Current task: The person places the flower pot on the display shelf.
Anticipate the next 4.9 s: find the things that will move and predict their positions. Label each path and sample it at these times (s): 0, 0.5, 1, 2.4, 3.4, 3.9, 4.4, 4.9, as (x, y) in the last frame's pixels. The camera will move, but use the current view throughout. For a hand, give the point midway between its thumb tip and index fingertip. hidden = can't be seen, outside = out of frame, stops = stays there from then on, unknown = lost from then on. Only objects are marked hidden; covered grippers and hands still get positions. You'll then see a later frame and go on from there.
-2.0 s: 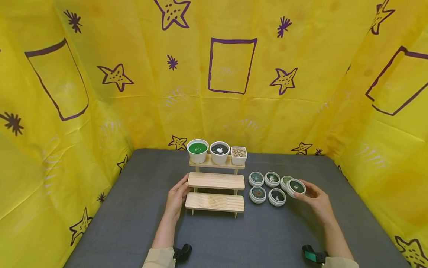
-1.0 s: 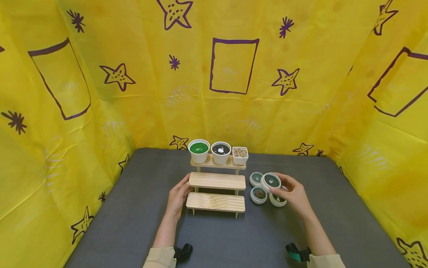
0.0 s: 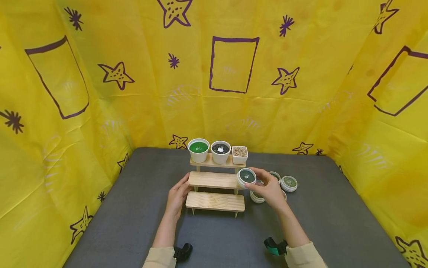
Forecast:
small round white pot with dark green top: (247, 178) (234, 178) (217, 176) (199, 174) stops
right hand: (245, 178) (232, 178) (215, 176) (197, 174) (194, 174) (197, 174) (214, 176) (233, 178)

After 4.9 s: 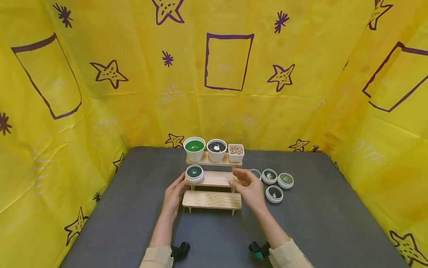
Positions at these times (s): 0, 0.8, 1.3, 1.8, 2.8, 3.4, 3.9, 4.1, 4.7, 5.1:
small round white pot with black top: (274, 194) (274, 194) (274, 194) (274, 194) (274, 194) (274, 194) (275, 194) (276, 192) (275, 187) (270, 184)
right hand: (229, 177) (271, 181) (277, 185) (277, 189) (274, 195) (274, 195) (275, 194) (276, 192) (275, 187) (270, 184)

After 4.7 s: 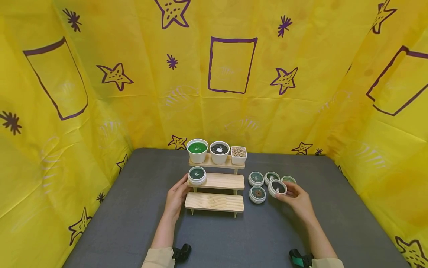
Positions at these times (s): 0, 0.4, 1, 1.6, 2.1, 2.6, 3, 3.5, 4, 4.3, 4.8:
small round white pot with black top: (278, 189) (273, 186) (261, 182) (245, 183) (232, 180) (222, 177) (219, 177) stops
right hand: (278, 189) (273, 187) (260, 183) (244, 184) (231, 182) (220, 178) (217, 177) (216, 176) unknown

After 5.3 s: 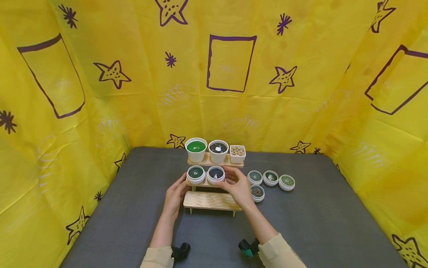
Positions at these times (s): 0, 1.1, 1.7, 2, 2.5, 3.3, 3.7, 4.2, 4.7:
right hand: (217, 176) (249, 179) (259, 184) (260, 186) (259, 188) (257, 193) stops

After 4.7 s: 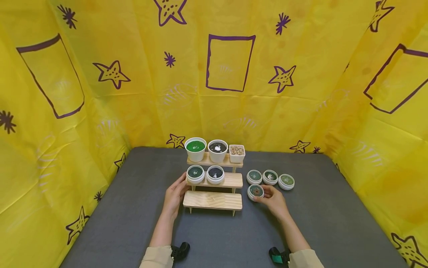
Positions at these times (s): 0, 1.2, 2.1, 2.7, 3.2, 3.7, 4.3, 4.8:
small round white pot with teal top and brown center: (255, 193) (256, 190) (257, 181) (252, 177) (247, 177) (241, 177) (237, 176) (236, 175)
right hand: (255, 194) (256, 190) (257, 182) (252, 178) (247, 178) (241, 177) (237, 176) (237, 175)

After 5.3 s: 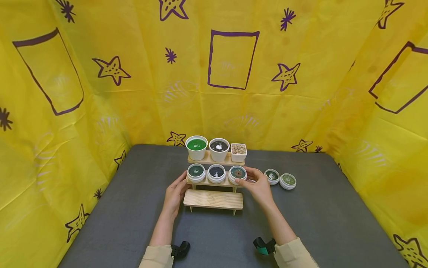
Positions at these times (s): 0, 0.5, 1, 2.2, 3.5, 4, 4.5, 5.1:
right hand: (238, 175) (237, 175) (246, 176) (282, 176) (290, 181) (288, 182) (289, 182) (293, 181)

